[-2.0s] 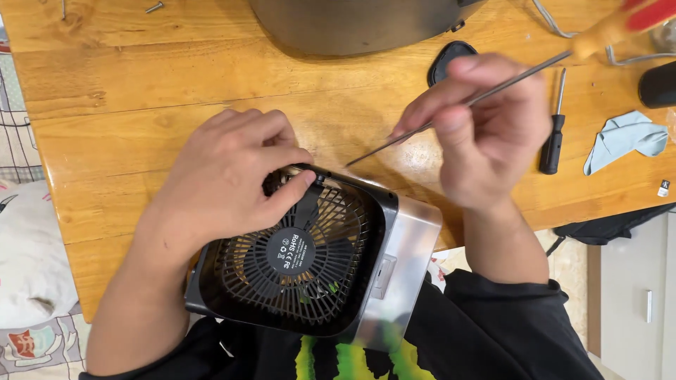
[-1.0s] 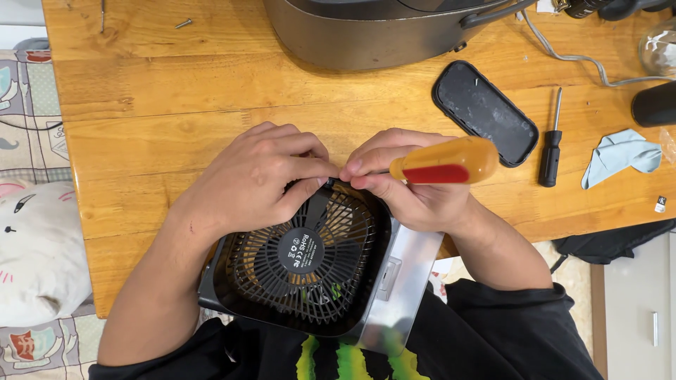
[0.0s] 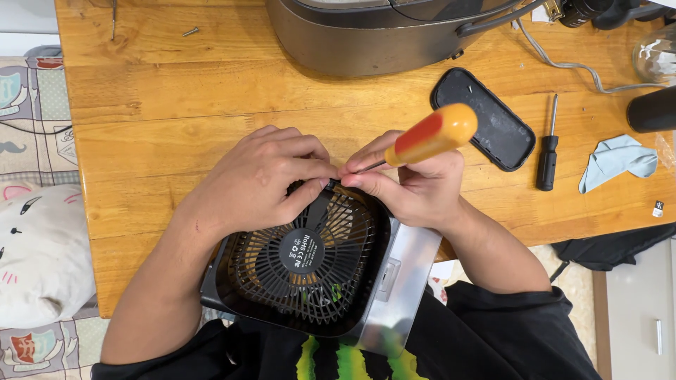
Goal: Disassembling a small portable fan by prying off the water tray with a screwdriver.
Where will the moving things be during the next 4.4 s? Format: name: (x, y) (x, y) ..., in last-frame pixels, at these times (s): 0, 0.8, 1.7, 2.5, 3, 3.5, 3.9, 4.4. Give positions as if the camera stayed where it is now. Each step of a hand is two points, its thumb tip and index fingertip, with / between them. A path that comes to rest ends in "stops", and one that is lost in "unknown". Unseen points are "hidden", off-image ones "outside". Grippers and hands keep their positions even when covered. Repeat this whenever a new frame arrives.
long screwdriver with yellow and red handle: (410, 146) (408, 151) (391, 139) (410, 159) (412, 145) (418, 132) (419, 136) (420, 125)
left hand: (325, 181)/(340, 178) (358, 170)/(373, 139) (378, 185)/(376, 171) (377, 183)/(375, 165) (379, 181)/(364, 169) (372, 168)/(379, 168) (373, 174)/(381, 165) (372, 173)/(380, 163)
right hand: (347, 183)/(354, 174) (361, 179)/(347, 175) (363, 180)/(390, 187) (362, 183)/(357, 178) (358, 184)/(360, 172) (347, 183)/(363, 173) (355, 177)/(379, 179) (356, 175)/(384, 179)

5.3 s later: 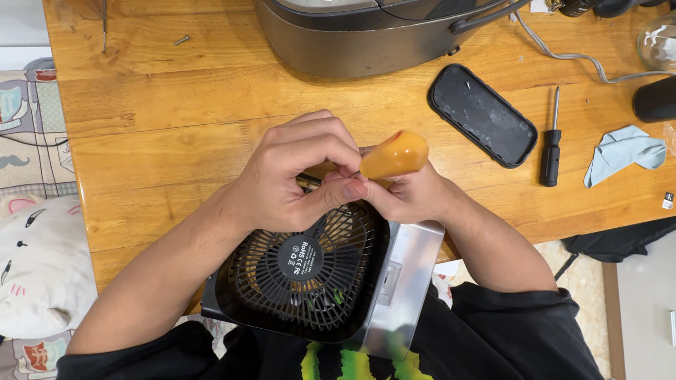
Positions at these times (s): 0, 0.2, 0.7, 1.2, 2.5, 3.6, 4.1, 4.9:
long screwdriver with yellow and red handle: (384, 160) (389, 177) (383, 186) (388, 170) (390, 177) (377, 180) (390, 176) (379, 180)
left hand: (367, 190)/(361, 181) (368, 196)/(357, 184) (373, 210)/(353, 183) (369, 206)/(349, 185) (370, 210)/(357, 187) (371, 214)/(335, 187) (369, 204)/(351, 186) (368, 205)/(359, 188)
right hand: (354, 188)/(351, 186) (347, 192)/(360, 189) (348, 200)/(347, 188) (348, 197)/(345, 185) (349, 187)/(370, 195) (347, 199)/(353, 186) (348, 190)/(368, 191) (350, 191)/(364, 191)

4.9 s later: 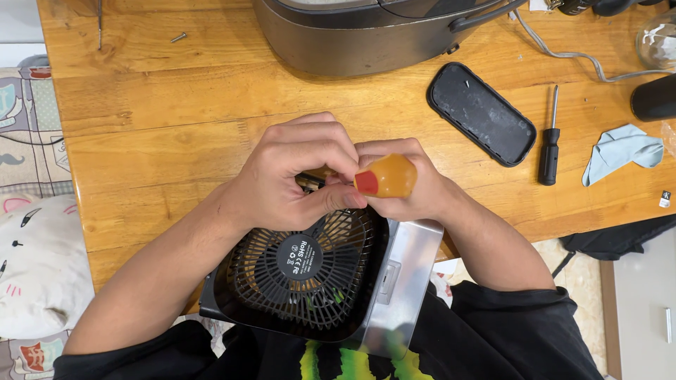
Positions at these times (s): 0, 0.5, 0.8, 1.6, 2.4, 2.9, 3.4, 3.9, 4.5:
long screwdriver with yellow and red handle: (378, 179) (393, 171) (387, 162) (373, 186) (392, 168) (402, 192) (400, 185) (409, 200) (386, 187)
left hand: (368, 205)/(359, 187) (369, 202)/(360, 184) (366, 195)/(352, 174) (361, 188)/(329, 182) (372, 191)/(362, 169) (370, 190)/(375, 163) (369, 191)/(366, 175) (364, 181)/(344, 182) (359, 186)/(354, 183)
right hand: (349, 191)/(363, 190) (350, 184)/(353, 190) (349, 185)/(355, 190) (355, 209)/(379, 167) (398, 196)/(409, 155) (419, 214)/(405, 190) (421, 206)/(358, 169) (433, 209)/(347, 193) (405, 213)/(398, 182)

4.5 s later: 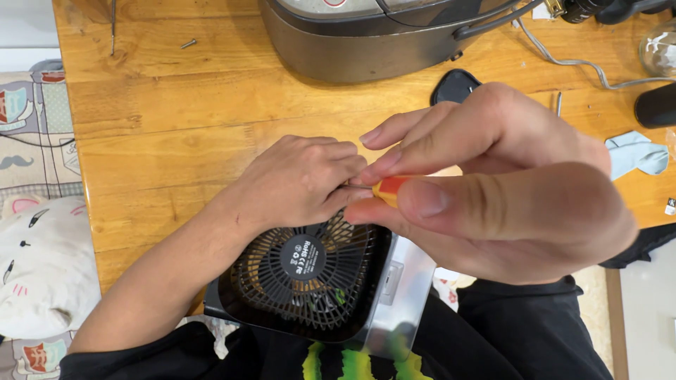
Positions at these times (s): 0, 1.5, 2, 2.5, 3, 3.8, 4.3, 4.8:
long screwdriver with yellow and red handle: (389, 190) (403, 186) (404, 190) (394, 193) (385, 179) (399, 178) (482, 128) (413, 135)
left hand: (362, 189)/(356, 186) (374, 196)/(364, 193) (369, 194)/(333, 191) (367, 198)/(348, 197) (348, 191)/(348, 192) (359, 189)/(399, 158) (347, 178)/(340, 186) (336, 184)/(371, 161)
right hand: (407, 215)/(400, 184) (426, 179)/(416, 178) (344, 211)/(366, 190) (357, 194)/(343, 197) (338, 205)/(348, 194) (374, 182)/(355, 184) (398, 166)/(376, 161) (360, 174)/(351, 177)

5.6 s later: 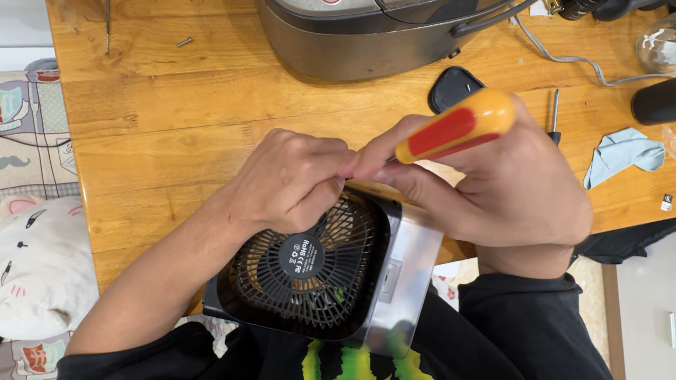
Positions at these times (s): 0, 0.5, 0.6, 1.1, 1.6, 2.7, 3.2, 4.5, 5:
black portable fan with translucent water tray: (322, 261) (323, 261) (322, 260) (322, 261) (322, 261) (322, 263) (323, 263) (304, 262) (297, 256)
long screwdriver with yellow and red handle: (435, 137) (493, 119) (480, 118) (403, 151) (458, 126) (572, 103) (526, 47) (549, 112) (474, 101)
tiny silver screw: hidden hidden hidden hidden hidden (358, 168) (471, 93) (477, 86) hidden
left hand: (327, 176)/(322, 183) (328, 171)/(347, 174) (329, 172)/(343, 175) (339, 172)/(331, 184) (328, 169)/(325, 181) (330, 157)/(358, 145) (336, 156)/(356, 147) (321, 189)/(358, 185) (287, 184)/(349, 174)
right hand: (378, 163)/(363, 176) (404, 157)/(389, 162) (397, 158)/(385, 169) (365, 178)/(349, 164) (390, 158)/(417, 185) (473, 127)/(459, 139) (627, 53)/(553, 30) (443, 165)/(444, 148) (391, 147)/(393, 147)

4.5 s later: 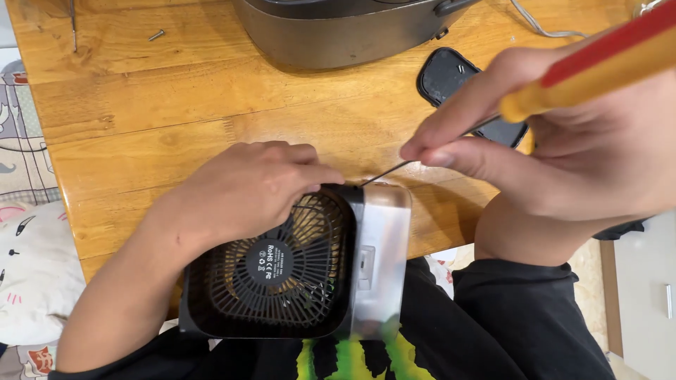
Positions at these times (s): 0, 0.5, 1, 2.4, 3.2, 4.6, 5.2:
long screwdriver with yellow and red handle: (539, 95) (458, 87) (388, 141) (405, 138) (409, 138) (413, 154) (411, 173)
left hand: (309, 185)/(348, 178) (274, 180)/(338, 167) (345, 179)/(344, 177) (347, 175)/(352, 171) (348, 173)/(340, 171) (353, 179)/(344, 170) (350, 176)/(329, 180)
right hand: (429, 156)/(429, 138) (373, 140)/(376, 139) (351, 170)/(350, 159) (422, 162)/(446, 107) (358, 184)/(353, 163) (345, 190)/(370, 166) (356, 174)/(351, 177)

